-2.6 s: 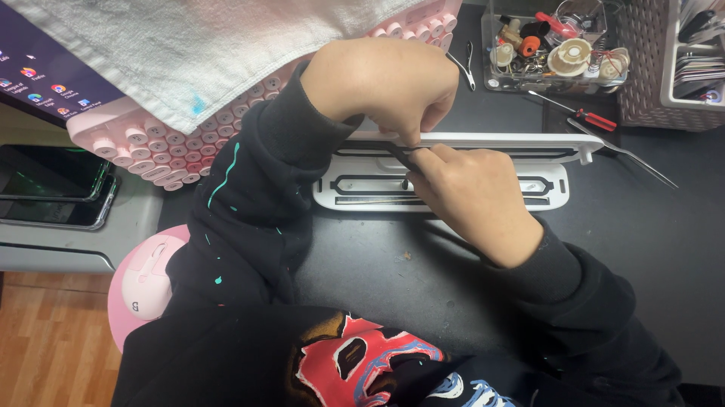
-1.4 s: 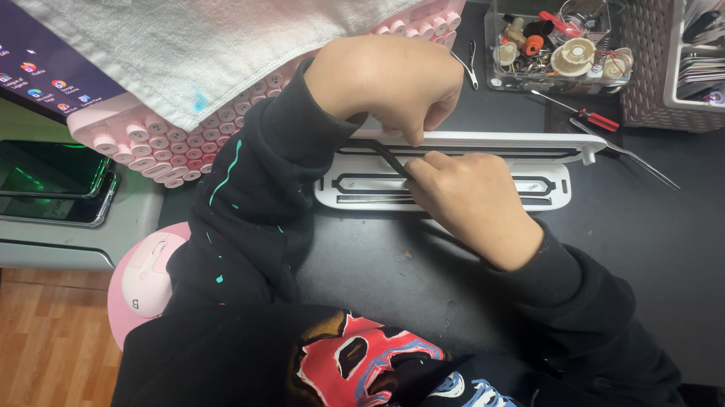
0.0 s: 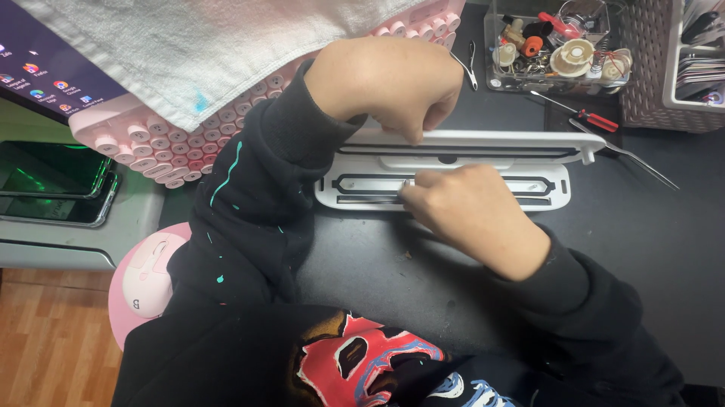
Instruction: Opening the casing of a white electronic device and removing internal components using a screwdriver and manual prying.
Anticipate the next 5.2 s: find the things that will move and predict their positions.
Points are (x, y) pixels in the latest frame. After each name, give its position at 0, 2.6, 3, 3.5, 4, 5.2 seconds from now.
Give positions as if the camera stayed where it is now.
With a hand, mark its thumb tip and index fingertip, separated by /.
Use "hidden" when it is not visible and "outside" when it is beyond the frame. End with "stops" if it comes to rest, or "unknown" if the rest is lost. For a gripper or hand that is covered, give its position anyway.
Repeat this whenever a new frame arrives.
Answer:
white vacuum sealer: (444, 172) (446, 185) stops
left hand: (399, 125)/(409, 131) (402, 147)/(409, 143) (408, 160)/(411, 152) (407, 164)/(410, 163) (410, 162)/(412, 168) (405, 217)/(425, 218)
right hand: (416, 197)/(431, 204) (683, 139)/(693, 128) (679, 137)/(690, 126) (674, 137)/(682, 127) (671, 131)/(676, 125) (589, 127)/(587, 113)

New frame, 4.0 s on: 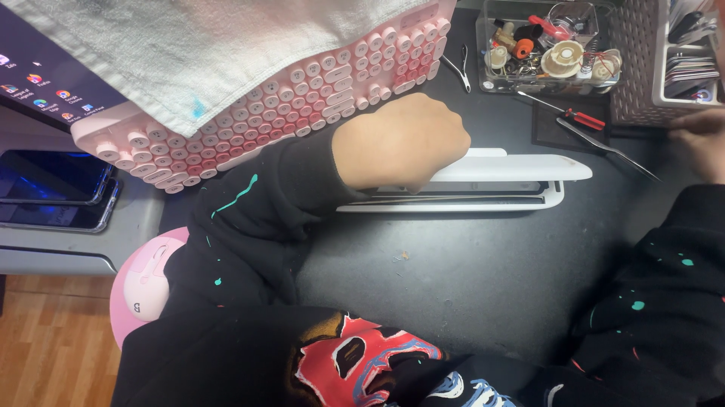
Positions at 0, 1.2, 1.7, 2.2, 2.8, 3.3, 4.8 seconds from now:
red-handled screwdriver: (574, 116) (575, 109) (575, 109) (591, 100) (570, 90) (522, 125) (478, 122)
left hand: (409, 156)/(411, 162) (405, 212)/(425, 213) (407, 211)/(424, 211) (412, 212)/(429, 210) (437, 205)/(463, 197) (423, 200)/(442, 199) (438, 186)/(431, 171)
right hand: (667, 126)/(672, 119) (585, 122)/(583, 108) (586, 120)/(581, 108) (603, 110)/(601, 104) (556, 110)/(539, 100) (533, 147)/(488, 139) (484, 205)/(485, 156)

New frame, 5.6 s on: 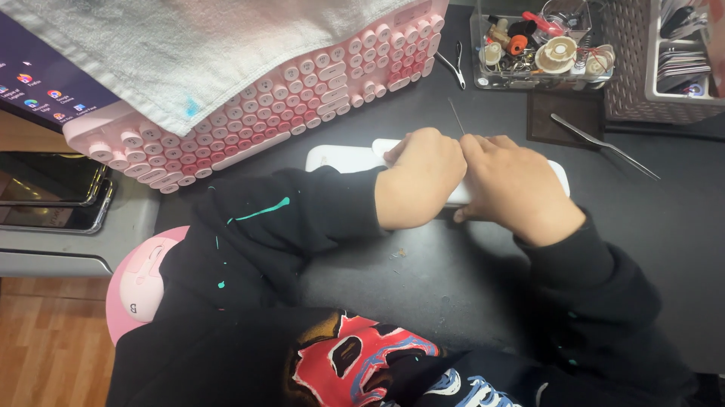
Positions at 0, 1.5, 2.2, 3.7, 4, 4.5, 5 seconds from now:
white vacuum sealer: (438, 176) (441, 171) (439, 166) (439, 163) (438, 162) (439, 157) (437, 154)
red-handled screwdriver: (462, 129) (469, 142) (531, 101) (506, 149) (568, 152) (561, 154) (568, 143)
left hand: (416, 194)/(419, 174) (418, 199)/(425, 166) (422, 193)/(419, 160) (425, 181)/(411, 152) (425, 183)/(415, 150) (422, 175)/(414, 148) (427, 177)/(428, 150)
right hand: (460, 220)/(474, 166) (473, 202)/(474, 165) (541, 127)/(513, 126) (467, 154)/(472, 112) (452, 203)/(472, 152) (463, 182)/(471, 160) (471, 183)/(473, 143)

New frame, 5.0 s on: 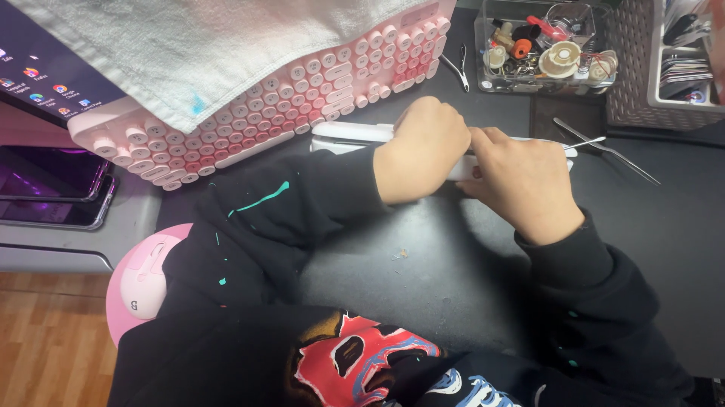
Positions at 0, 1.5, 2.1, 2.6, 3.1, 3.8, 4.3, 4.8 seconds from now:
white vacuum sealer: (442, 155) (447, 166) (444, 166) (438, 165) (421, 182) (386, 191) (379, 195) (379, 198)
red-handled screwdriver: (573, 146) (498, 170) (508, 160) (582, 105) (564, 100) (524, 123) (525, 131) (539, 121)
left hand: (432, 177)/(432, 151) (440, 179)/(422, 171) (450, 177)/(421, 163) (461, 186)/(437, 141) (444, 185)/(407, 163) (396, 189)/(380, 167) (390, 187)/(362, 180) (462, 175)/(456, 168)
right hand: (475, 184)/(478, 145) (469, 188)/(465, 142) (465, 182)/(473, 134) (461, 165)/(492, 134) (464, 153)/(479, 132) (532, 122)/(532, 109) (549, 130)/(547, 114) (573, 113)/(569, 89)

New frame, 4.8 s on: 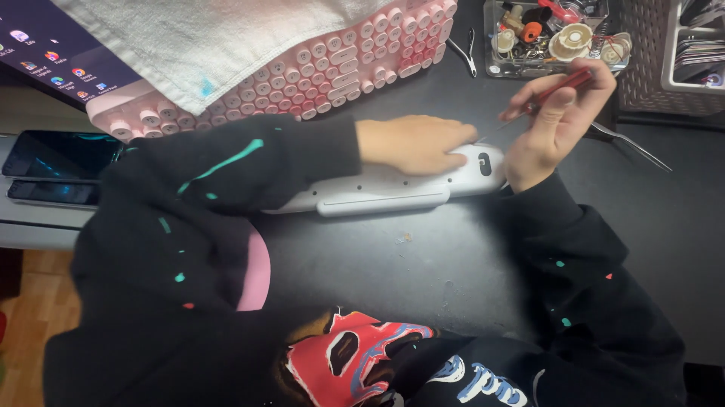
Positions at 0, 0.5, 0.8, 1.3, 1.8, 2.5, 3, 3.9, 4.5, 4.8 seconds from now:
red-handled screwdriver: (538, 99) (535, 100) (524, 99) (516, 100) (526, 103) (546, 95) (531, 103) stops
left hand: (463, 157)/(458, 151) (473, 140)/(461, 151) (474, 134)/(463, 147) (479, 128)/(475, 147) (489, 121)/(494, 141) (496, 144)/(503, 142) (487, 151)/(488, 150) (490, 153)/(489, 148) (497, 154)/(485, 143) (501, 153)/(490, 146)
right hand: (571, 89)/(570, 66) (575, 78)/(561, 51) (554, 85)/(542, 57) (530, 93)/(527, 62) (551, 82)/(552, 57) (588, 87)/(557, 82) (576, 82)/(539, 70) (569, 71)/(538, 113) (577, 76)/(540, 91) (571, 83)/(552, 75)

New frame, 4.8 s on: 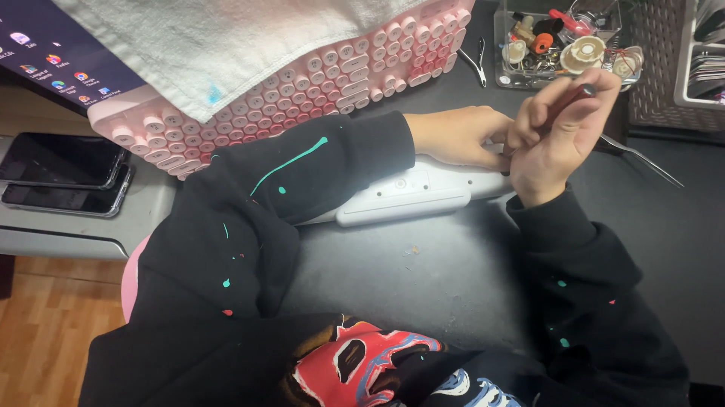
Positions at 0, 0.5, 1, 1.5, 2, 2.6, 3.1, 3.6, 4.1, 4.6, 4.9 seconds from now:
red-handled screwdriver: (555, 115) (560, 113) (552, 111) (546, 115) (535, 117) (555, 107) (549, 113) (548, 113) (551, 108) (551, 113) (552, 114)
right hand: (598, 101)/(574, 91) (583, 111)/(599, 59) (552, 112)/(564, 88) (555, 112)/(596, 57) (565, 106)/(558, 76) (553, 106)/(573, 83) (569, 109)/(582, 65) (577, 109)/(576, 76) (554, 104)/(584, 65) (572, 108)/(597, 65) (580, 108)/(586, 71)

